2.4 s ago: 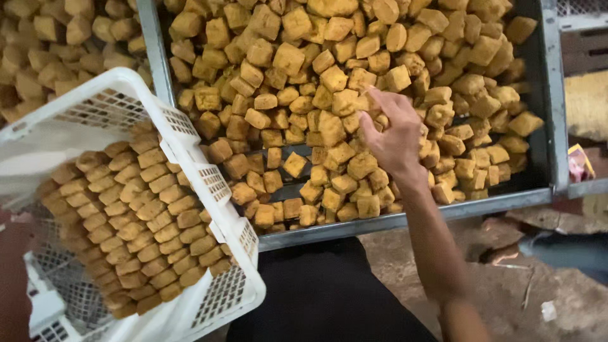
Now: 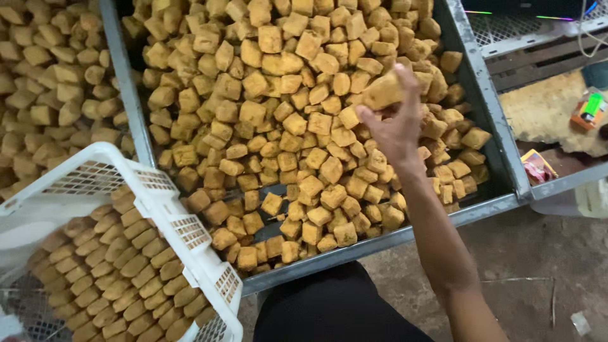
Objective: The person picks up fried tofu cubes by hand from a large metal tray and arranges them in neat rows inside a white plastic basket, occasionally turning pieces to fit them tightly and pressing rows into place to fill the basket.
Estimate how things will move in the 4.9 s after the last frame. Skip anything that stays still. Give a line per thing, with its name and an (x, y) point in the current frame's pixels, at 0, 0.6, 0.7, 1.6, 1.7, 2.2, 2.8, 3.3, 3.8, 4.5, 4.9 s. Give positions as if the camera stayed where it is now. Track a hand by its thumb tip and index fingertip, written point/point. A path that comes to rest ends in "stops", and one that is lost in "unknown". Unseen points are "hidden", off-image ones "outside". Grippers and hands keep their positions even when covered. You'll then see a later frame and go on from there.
first bunch of fried tofu cubes: (384, 91) (343, 107) (335, 112) (286, 103) (227, 121) (1, 335) (60, 323) outside stops
right hand: (357, 110)/(391, 69) (335, 131)/(352, 81) (331, 139)/(340, 91) (281, 136)/(302, 61) (235, 161)/(239, 78) outside/(0, 314) (48, 301)/(68, 291) (78, 290)/(67, 285) (292, 93)/(291, 79) (293, 122)/(288, 98) (289, 145)/(275, 123)

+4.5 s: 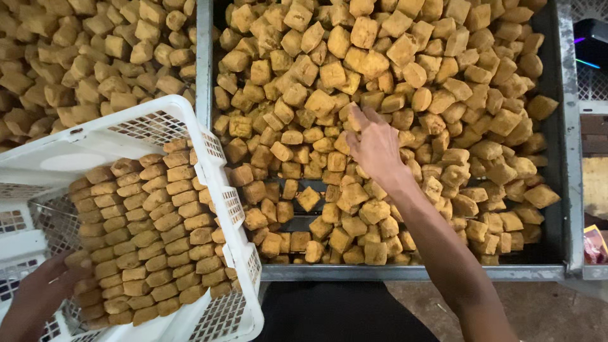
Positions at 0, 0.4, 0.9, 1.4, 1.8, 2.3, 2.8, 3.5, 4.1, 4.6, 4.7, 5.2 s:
second bunch of fried tofu cubes: hidden hidden (345, 157) (346, 149) (412, 162) (383, 161) (395, 185) (359, 174) (350, 184) (324, 132) (226, 147) (44, 194)
left hand: (89, 264)/(68, 256) (81, 264)/(74, 257) (88, 266)/(67, 257) (86, 264)/(71, 250) (93, 259)/(85, 251) (98, 260)/(84, 251) (99, 264)/(85, 252) (95, 266)/(82, 248) (93, 271)/(79, 249) (86, 244)/(91, 231) (85, 237)/(91, 231) (78, 227)/(93, 235)
right hand: (353, 134)/(356, 107) (343, 156)/(337, 131) (340, 160)/(349, 130) (335, 161)/(348, 122) (399, 175)/(422, 135) (376, 177)/(374, 145) (378, 195)/(402, 173) (345, 198)/(356, 151) (335, 205)/(356, 153) (307, 171)/(311, 110) (225, 199)/(206, 129) (40, 227)/(28, 173)

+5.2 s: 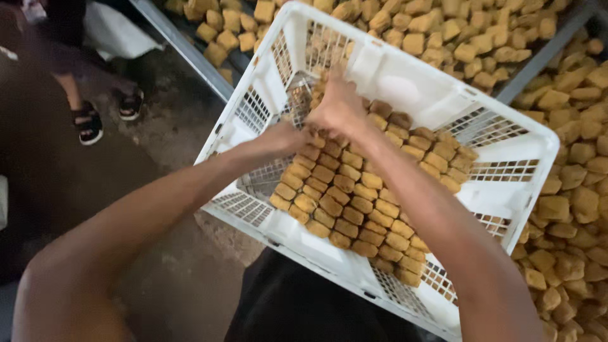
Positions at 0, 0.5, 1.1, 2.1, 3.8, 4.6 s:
second bunch of fried tofu cubes: (320, 98) (324, 110) (334, 110) (365, 149) stops
left hand: (312, 139)/(300, 147) (327, 126)/(316, 128) (325, 134)/(313, 134) (248, 139)/(235, 117) unknown
right hand: (306, 121)/(333, 77) (335, 98)/(341, 97) (350, 102)/(353, 87) (529, 306)/(535, 296) (517, 307)/(514, 287) (506, 311)/(521, 278)

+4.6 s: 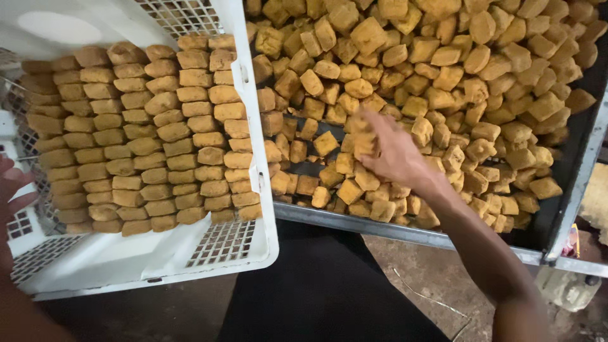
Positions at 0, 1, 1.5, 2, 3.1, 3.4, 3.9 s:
third bunch of fried tofu cubes: (361, 136) (252, 79) outside (76, 161) (62, 174) (81, 187) (42, 208)
right hand: (358, 157)/(355, 116) (249, 140)/(264, 33) outside (44, 145)/(55, 140) (47, 165)/(51, 164) (43, 149)/(38, 147) (80, 162)/(39, 136)

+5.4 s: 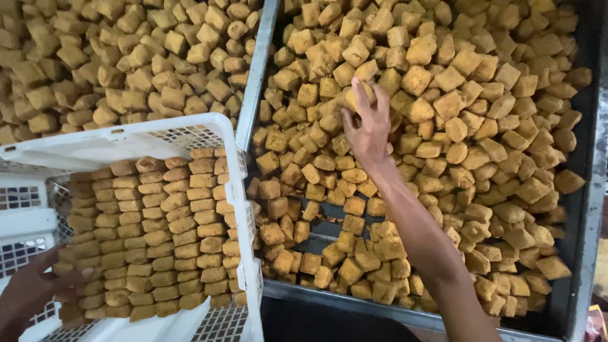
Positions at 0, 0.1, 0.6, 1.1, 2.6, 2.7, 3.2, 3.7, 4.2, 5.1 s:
fourth bunch of fried tofu cubes: (357, 97) (359, 97) (341, 114) (361, 107) (111, 173) (75, 190) (54, 206) (54, 203) (58, 210) (56, 215)
left hand: (97, 268)/(71, 248) (98, 269)/(73, 247) (97, 269)/(74, 247) (99, 267)/(82, 244) (81, 233)/(79, 221) (80, 232)/(77, 215) (69, 219)/(80, 223) (78, 232)/(72, 211) (77, 201)/(62, 176) (73, 192)/(65, 179)
right hand: (343, 107)/(355, 79) (348, 107)/(366, 79) (332, 130)/(340, 106) (338, 124)/(365, 84) (141, 200)/(123, 111) (91, 212)/(84, 129) (43, 218)/(68, 193) (58, 175)/(75, 177) (47, 191)/(69, 188) (274, 143)/(275, 125)

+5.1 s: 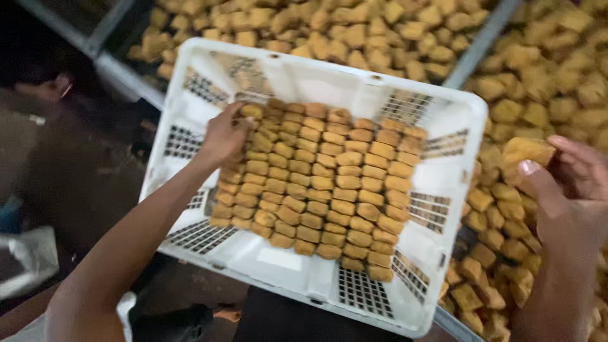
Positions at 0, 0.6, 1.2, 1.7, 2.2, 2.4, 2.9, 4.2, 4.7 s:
single fried tofu cube: (528, 153) (258, 89) (252, 98) stops
left hand: (248, 119)/(242, 104) (249, 111)/(247, 101) (250, 129)/(243, 120) (235, 146)/(236, 129) (245, 164)/(236, 156) (226, 196)/(216, 175) (191, 206)/(181, 186) (187, 194)/(172, 182) (208, 179)/(190, 167)
right hand: (508, 167)/(527, 151) (265, 104)/(261, 99) (329, 127)/(327, 108) (374, 128)/(374, 113) (389, 133)/(390, 121) (549, 190)/(551, 179) (485, 237)/(502, 230) (511, 191)/(525, 171) (480, 153)/(498, 132)

